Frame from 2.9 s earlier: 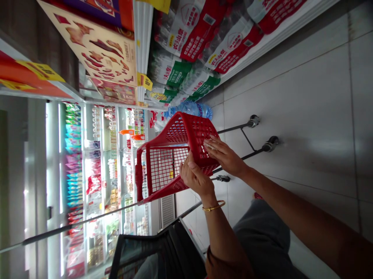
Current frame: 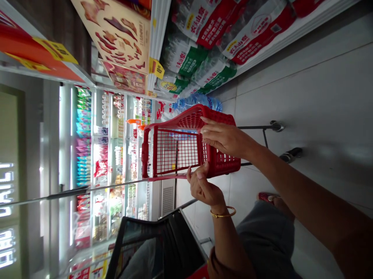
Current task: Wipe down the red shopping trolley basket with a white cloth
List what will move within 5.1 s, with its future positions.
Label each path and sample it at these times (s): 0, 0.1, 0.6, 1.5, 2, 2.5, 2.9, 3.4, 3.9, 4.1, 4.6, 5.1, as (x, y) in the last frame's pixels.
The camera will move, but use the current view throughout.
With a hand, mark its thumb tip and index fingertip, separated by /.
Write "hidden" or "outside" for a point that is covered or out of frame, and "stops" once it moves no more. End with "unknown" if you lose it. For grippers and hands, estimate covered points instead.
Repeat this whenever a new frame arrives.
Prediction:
red shopping trolley: (192, 144) (193, 144) (191, 142) (194, 139) (195, 138) (195, 137) (197, 137) (197, 135) (184, 136) (179, 141) (172, 142) (178, 136)
white cloth: hidden hidden hidden (215, 151) (219, 149) (230, 145) (234, 143) (228, 147) (230, 147) (229, 149) (209, 148) (223, 146)
left hand: (197, 175)/(210, 165) (197, 175)/(209, 166) (212, 162)/(203, 147) (199, 172)/(201, 148) (214, 168)/(202, 145) (221, 165)/(206, 144) (218, 162)/(206, 144) (218, 160)/(206, 141) (213, 160)/(204, 143) (208, 163)/(202, 147) (200, 164)/(198, 149) (203, 160)/(198, 147)
right hand: (204, 141)/(198, 142) (204, 142)/(199, 143) (209, 150)/(199, 144) (206, 168)/(202, 153) (216, 161)/(208, 151) (227, 156)/(219, 146) (227, 155)/(225, 141) (223, 156)/(215, 146) (227, 157)/(221, 149) (228, 158)/(221, 150) (208, 161)/(199, 153) (222, 154)/(213, 152)

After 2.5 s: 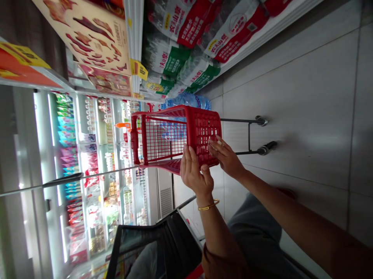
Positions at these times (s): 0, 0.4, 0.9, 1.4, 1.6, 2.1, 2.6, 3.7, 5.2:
red shopping trolley: (181, 139) (181, 139) (181, 137) (170, 139) (166, 144) (158, 146) (165, 139) stops
white cloth: (216, 144) (218, 142) (214, 146) (216, 146) (216, 148) (196, 148) (210, 145) (200, 137) (190, 137)
left hand: (205, 165)/(191, 145) (202, 162)/(191, 145) (202, 161)/(191, 142) (198, 161)/(190, 145) (194, 164)/(188, 148) (186, 165)/(185, 150) (190, 161)/(185, 148) (191, 160)/(185, 148) (194, 161)/(186, 149)
right hand: (214, 154)/(205, 146) (213, 154)/(209, 141) (209, 155)/(201, 147) (215, 155)/(207, 148) (216, 156)/(208, 149) (196, 161)/(187, 154) (211, 153)/(201, 152) (199, 147)/(189, 142) (188, 149)/(177, 141)

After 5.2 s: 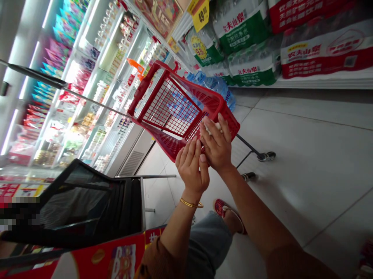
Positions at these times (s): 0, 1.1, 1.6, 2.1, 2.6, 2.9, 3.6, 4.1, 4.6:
red shopping trolley: (189, 115) (186, 123) (184, 123) (183, 123) (182, 124) (184, 124) stops
white cloth: (216, 130) (225, 142) (221, 146) (215, 132) (219, 142) (224, 145) (211, 137) (218, 140) (228, 144)
left hand: (202, 156)/(202, 139) (192, 158)/(192, 146) (202, 149)/(190, 133) (207, 149)/(196, 131) (205, 150)/(196, 132) (206, 150)/(196, 132) (201, 150)/(195, 133) stops
right hand: (204, 139)/(199, 124) (215, 148)/(217, 138) (213, 153)/(213, 142) (202, 142)/(203, 127) (210, 147)/(206, 137) (215, 150)/(214, 139) (200, 146)/(195, 132) (207, 147)/(204, 137) (219, 148)/(220, 138)

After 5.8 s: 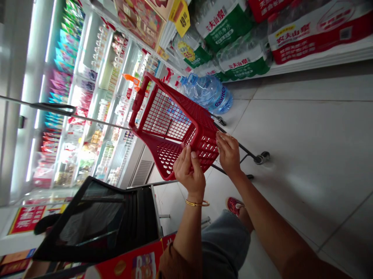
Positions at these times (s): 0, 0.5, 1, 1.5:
left hand: (193, 155)/(190, 145) (187, 163)/(189, 156) (199, 151)/(189, 137) (198, 155)/(189, 140)
right hand: (217, 143)/(213, 133) (219, 155)/(215, 144) (213, 156)/(207, 144) (200, 148)/(189, 141)

